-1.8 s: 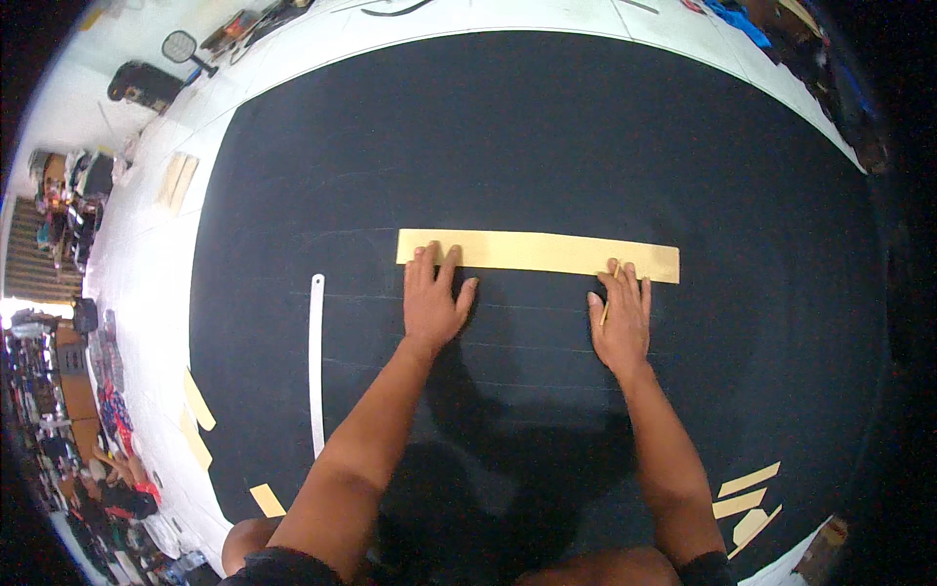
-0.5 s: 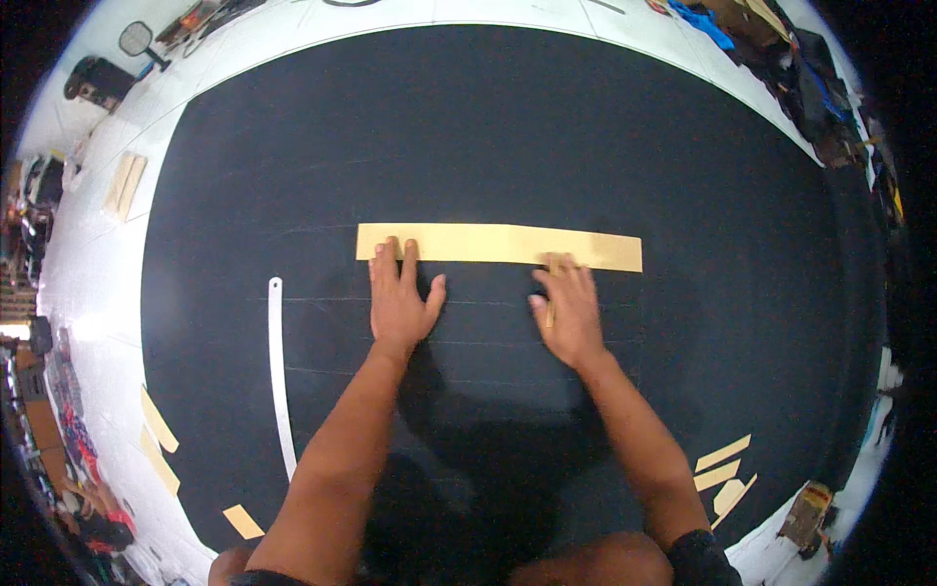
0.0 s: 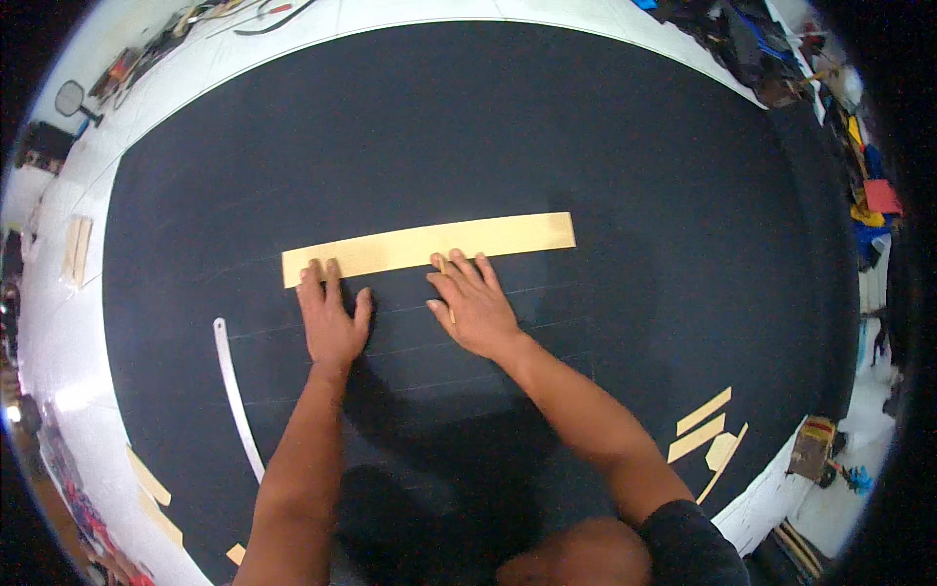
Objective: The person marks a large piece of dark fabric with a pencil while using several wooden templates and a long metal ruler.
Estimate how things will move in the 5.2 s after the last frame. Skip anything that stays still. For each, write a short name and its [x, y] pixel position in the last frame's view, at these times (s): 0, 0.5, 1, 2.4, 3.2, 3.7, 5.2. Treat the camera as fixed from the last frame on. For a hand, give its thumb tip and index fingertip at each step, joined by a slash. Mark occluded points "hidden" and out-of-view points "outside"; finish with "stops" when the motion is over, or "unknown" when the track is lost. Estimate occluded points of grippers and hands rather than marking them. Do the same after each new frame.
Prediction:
long tan rectangular template strip: [427, 245] [431, 244] [428, 244] [455, 245] [436, 243] stops
thin yellow pencil: [447, 286] [446, 284] [448, 278] [374, 237] [502, 221] [520, 214] [628, 323]
left hand: [363, 293]/[330, 261] [362, 292]/[330, 261] [376, 265]/[331, 259] [390, 274]/[338, 261] [390, 262]/[364, 244] [514, 282]/[505, 240] [531, 287]/[517, 238]
right hand: [431, 304]/[433, 274] [432, 303]/[433, 274] [438, 302]/[437, 274] [374, 235]/[374, 231] [497, 215]/[495, 214] [520, 209]/[517, 207] [627, 318]/[618, 310]

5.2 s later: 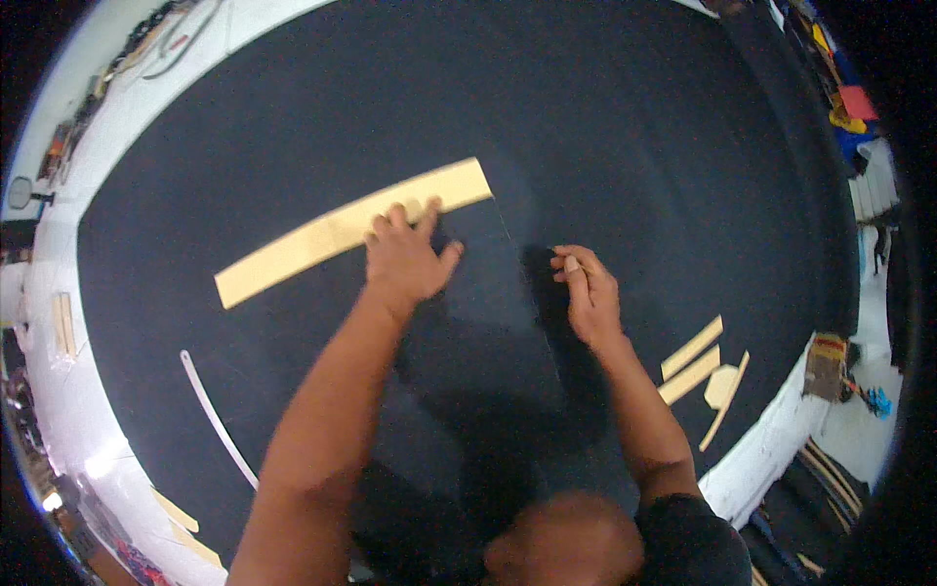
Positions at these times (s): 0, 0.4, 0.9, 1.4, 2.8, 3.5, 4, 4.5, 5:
long tan rectangular template strip: [346, 226] [336, 219] [336, 219] [336, 219] [336, 219] [337, 224] [334, 185] [332, 187] [324, 196]
thin yellow pencil: [571, 267] [578, 450] [540, 445] [532, 393] [475, 250] [344, 252] [332, 200] [342, 200] [353, 205]
left hand: [455, 248]/[430, 199] [368, 381]/[364, 360] [447, 539]/[447, 524] [458, 539]/[460, 523] [465, 529]/[466, 507] [452, 492]/[450, 467] [203, 513]/[189, 495] [254, 396]/[234, 383] [253, 360]/[225, 354]
right hand: [568, 262]/[558, 253] [558, 448]/[565, 439] [529, 456]/[536, 446] [521, 416]/[527, 403] [472, 277]/[467, 260] [342, 284]/[335, 245] [324, 244]/[324, 203] [338, 244]/[329, 200] [347, 253]/[333, 208]

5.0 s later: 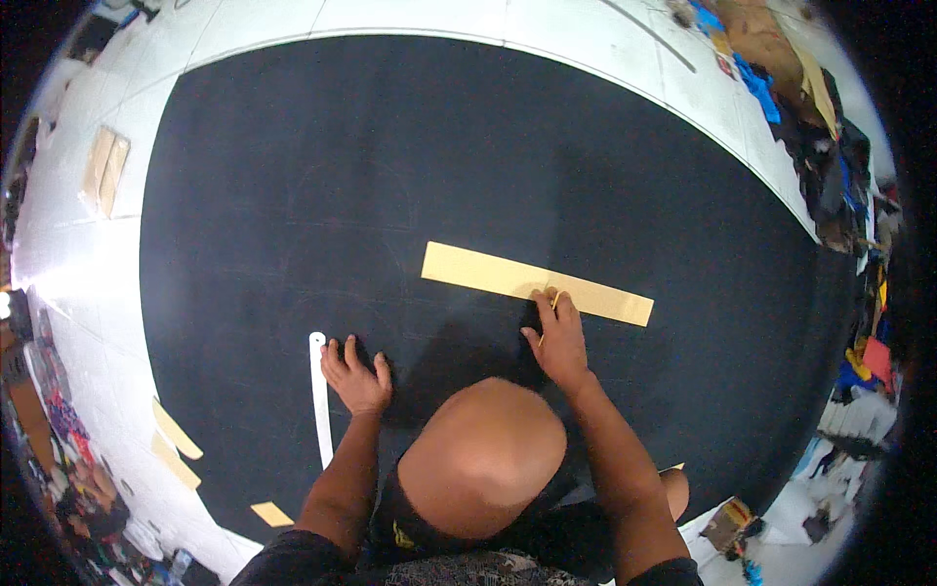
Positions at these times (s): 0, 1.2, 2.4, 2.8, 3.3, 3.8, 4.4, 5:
long tan rectangular template strip: [539, 283] [618, 246] stops
long metal ruler: [324, 429] [348, 322] [390, 316] [394, 318] [394, 313] stops
thin yellow pencil: [553, 303] [529, 268] [433, 254] stops
left hand: [376, 357]/[347, 339] [367, 289]/[326, 278] [391, 385]/[376, 373] stops
right hand: [525, 332]/[537, 294] [503, 280]/[505, 265] [434, 264]/[408, 248] stops

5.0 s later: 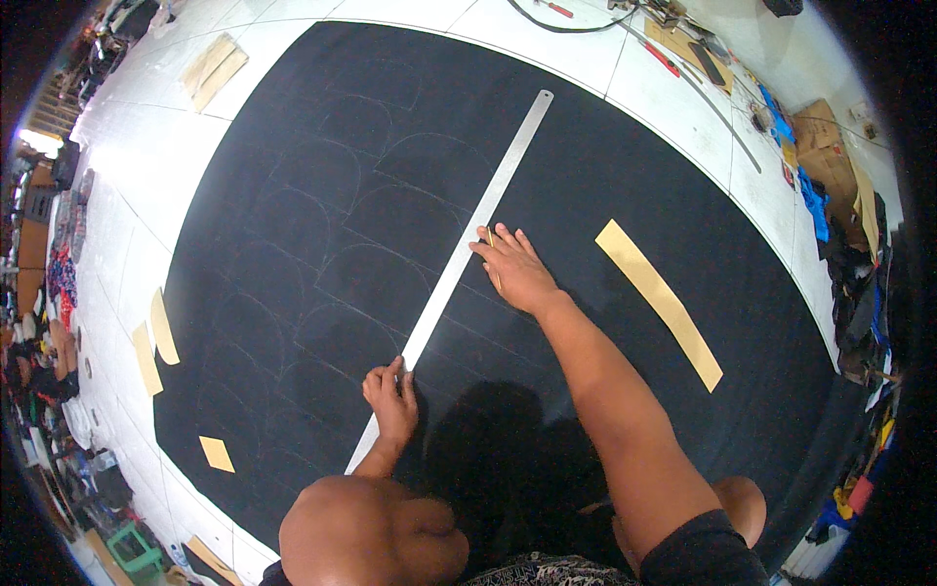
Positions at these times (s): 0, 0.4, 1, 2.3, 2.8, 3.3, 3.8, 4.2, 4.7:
long tan rectangular template strip: [665, 302] [665, 302] [665, 302] [664, 301] [595, 328] [572, 324] [573, 325] [575, 323] [564, 320]
long metal ruler: [442, 293] [440, 294] [434, 298] [407, 273] [389, 243] stops
thin yellow pencil: [493, 253] [495, 255] [476, 263] [600, 260] [570, 335] [552, 335] [550, 336] [547, 340] [601, 371]
left hand: [408, 376]/[399, 359] [408, 376]/[399, 359] [426, 341]/[420, 315] [402, 299]/[410, 278] [508, 342]/[513, 310] [510, 333]/[508, 291] [510, 333]/[502, 285] [508, 334]/[499, 282] [477, 322]/[473, 274]
right hand: [488, 264]/[474, 244] [489, 265]/[474, 243] [474, 269]/[472, 264] [599, 264]/[599, 256] [559, 343]/[568, 320] [540, 348]/[545, 325] [538, 350]/[543, 326] [535, 352]/[540, 326] [581, 369]/[603, 354]

